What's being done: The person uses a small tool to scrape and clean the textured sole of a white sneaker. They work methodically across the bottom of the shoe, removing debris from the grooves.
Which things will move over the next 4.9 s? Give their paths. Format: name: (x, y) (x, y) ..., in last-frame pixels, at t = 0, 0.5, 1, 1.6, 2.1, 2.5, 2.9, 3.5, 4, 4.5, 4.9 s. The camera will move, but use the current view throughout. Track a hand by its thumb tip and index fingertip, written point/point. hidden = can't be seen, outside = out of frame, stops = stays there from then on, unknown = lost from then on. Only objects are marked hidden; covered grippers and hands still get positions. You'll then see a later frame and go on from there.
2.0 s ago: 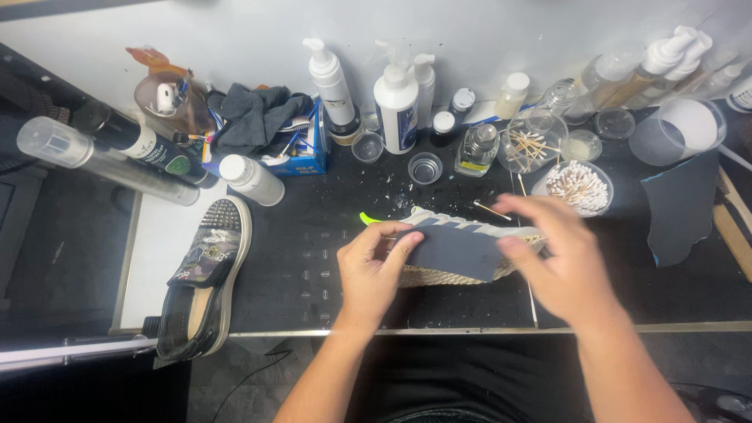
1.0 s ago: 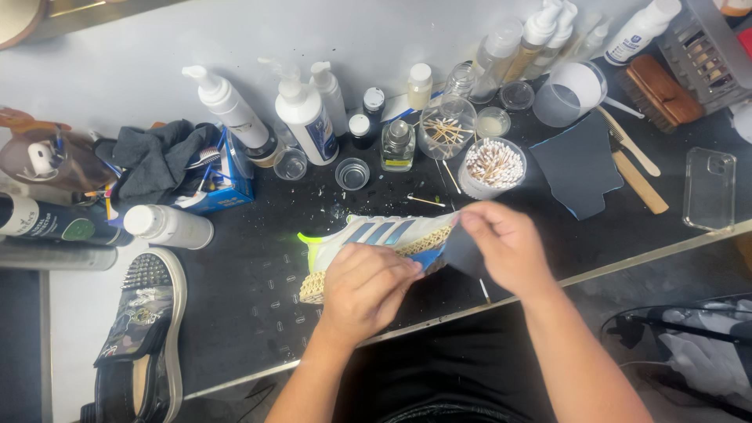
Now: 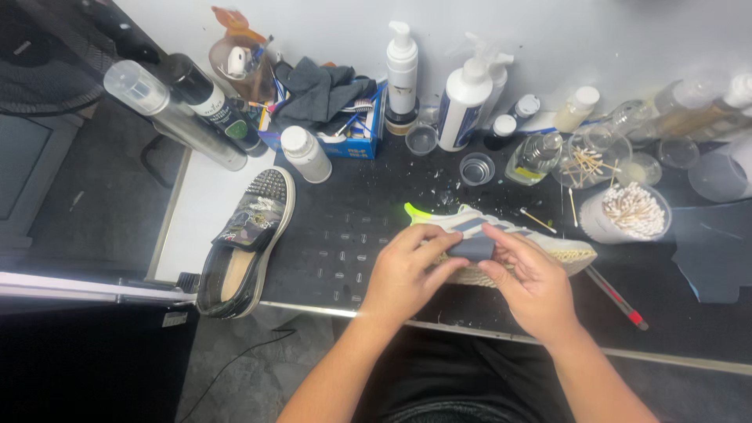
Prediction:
white sneaker with cream lattice sole: (499, 248) (499, 248) (499, 248) (499, 250) (462, 247) (432, 243) (439, 241) (439, 239) stops
small folded piece of dark sandpaper: (472, 247) (474, 250) (486, 257) (614, 256) (578, 255) (529, 255) (530, 233) (529, 224) (512, 234) (526, 224) (515, 231)
left hand: (463, 267)/(456, 239) (461, 259)/(463, 243) (472, 270)/(460, 266) (511, 282)/(530, 222) (473, 274)/(497, 219) (440, 257)/(465, 213) (444, 257)/(479, 209) (447, 257)/(480, 200) (451, 254)/(482, 195) stops
right hand: (483, 269)/(486, 230) (482, 261)/(476, 246) (491, 262)/(484, 256) (613, 263)/(624, 254) (574, 262)/(581, 250) (530, 264)/(537, 256) (525, 239)/(535, 232) (522, 236)/(525, 226) (506, 239)/(509, 236) stops

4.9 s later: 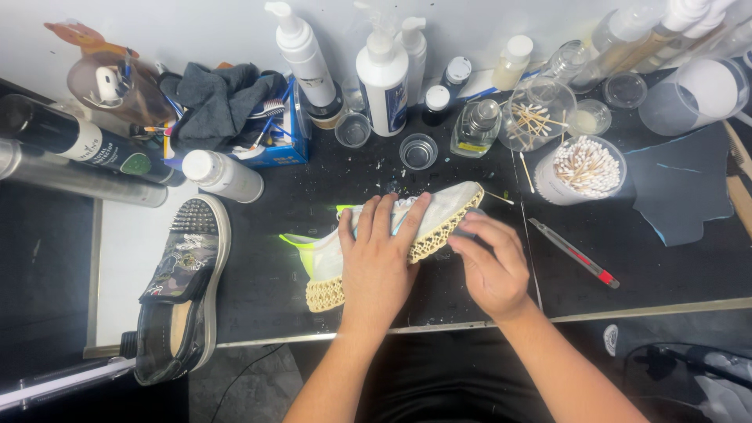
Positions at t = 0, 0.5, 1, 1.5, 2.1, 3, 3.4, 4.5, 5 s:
white sneaker with cream lattice sole: (391, 242) (379, 249) (375, 256) (375, 255) (374, 254) (375, 254) (376, 259) stops
small folded piece of dark sandpaper: (466, 226) (476, 222) (462, 226) (459, 230) (457, 226) (462, 231) (459, 239) (488, 268) (492, 263)
left hand: (408, 258)/(425, 192) (423, 263)/(409, 203) (421, 261)/(414, 210) (420, 263)/(414, 208) (422, 263)/(416, 208) (421, 264)/(416, 208) (428, 262)/(417, 218) (476, 268)/(482, 257) (485, 270)/(483, 260)
right hand: (463, 232)/(462, 228) (477, 226)/(479, 211) (460, 226)/(461, 216) (456, 223)/(458, 213) (454, 219)/(458, 211) (459, 223)/(459, 213) (463, 231)/(461, 220) (499, 279)/(495, 265) (498, 271)/(492, 260)

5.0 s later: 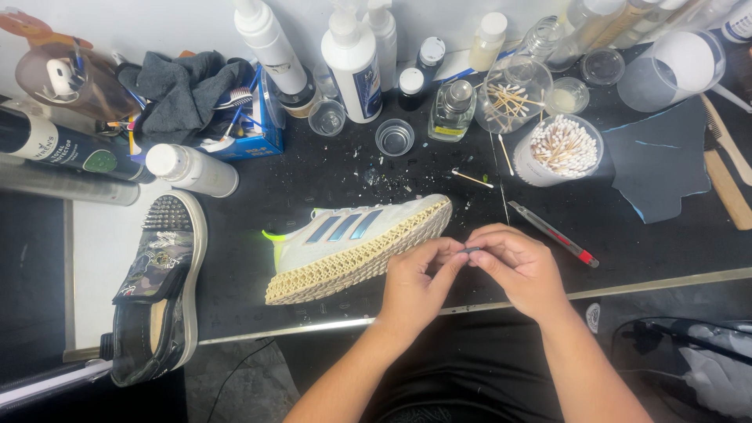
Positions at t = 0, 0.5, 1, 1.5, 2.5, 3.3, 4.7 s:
white sneaker with cream lattice sole: (357, 250) (357, 250) (357, 250) (357, 250) (322, 250) (324, 255) (322, 257)
small folded piece of dark sandpaper: (470, 250) (472, 249) (477, 228) (471, 233) (433, 211) (413, 202) (403, 208)
left hand: (462, 258)/(461, 248) (465, 255)/(464, 250) outside (381, 351)/(400, 302) (386, 251)/(390, 189) (388, 257)/(395, 200) (389, 256)/(392, 202)
right hand: (477, 258)/(470, 247) (480, 251)/(470, 247) (481, 227)/(478, 221) (466, 233)/(465, 223) (434, 214)/(431, 209) (412, 205)/(411, 203) (393, 211)/(399, 205)

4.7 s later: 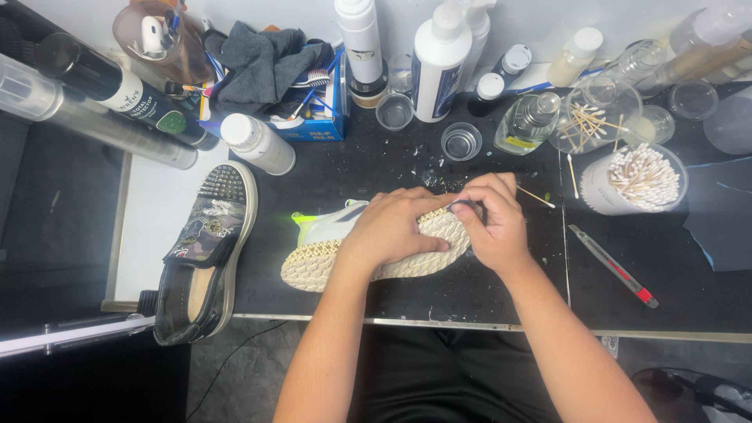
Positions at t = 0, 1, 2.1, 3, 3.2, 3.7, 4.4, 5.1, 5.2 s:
right hand: (457, 209)/(465, 204) (459, 210)/(468, 207) (468, 227)/(476, 212) (467, 210)/(468, 201) stops

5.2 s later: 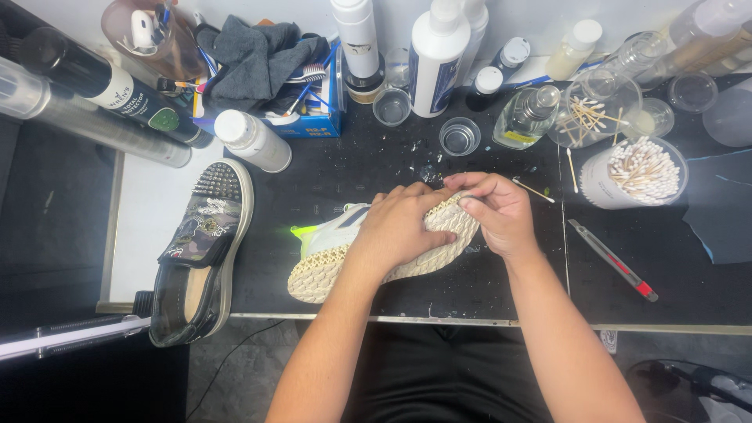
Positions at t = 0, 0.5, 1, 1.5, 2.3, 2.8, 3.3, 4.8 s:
small folded piece of dark sandpaper: (465, 197) (470, 189) (474, 213) (470, 209) (471, 189) (470, 184) (469, 185) (476, 194)
right hand: (464, 204)/(470, 197) (466, 196)/(471, 190) (465, 219)/(476, 210) (463, 220)/(473, 204) (465, 205)/(468, 191) (462, 203)/(464, 190) (462, 203)/(463, 193) (468, 197)/(473, 187)

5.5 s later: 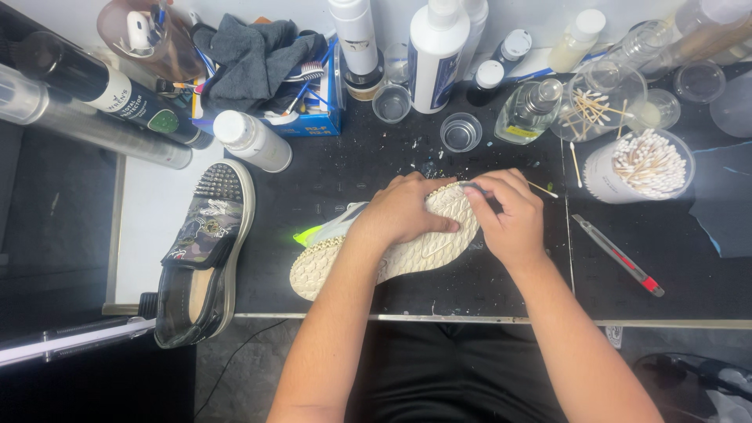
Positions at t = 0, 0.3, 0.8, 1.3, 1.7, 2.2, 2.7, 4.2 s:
white sneaker with cream lattice sole: (384, 240) (383, 238) (383, 239) (382, 238) (381, 233) (364, 214) stops
small folded piece of dark sandpaper: (472, 188) (463, 183) (471, 184) (471, 186) (510, 192) (480, 230) (469, 240) (473, 236)
left hand: (457, 235)/(453, 180) (457, 235)/(451, 180) (456, 236)/(453, 179) (456, 235)/(453, 178) (447, 255)/(466, 198) (441, 253)/(450, 215) (445, 253)/(450, 216) (447, 250)/(454, 214)
right hand: (468, 189)/(473, 183) (459, 185)/(465, 178) (467, 186)/(471, 180) (464, 186)/(470, 180) (503, 197)/(506, 185) (485, 230)/(483, 221) (471, 234)/(471, 229) (475, 229)/(473, 224)

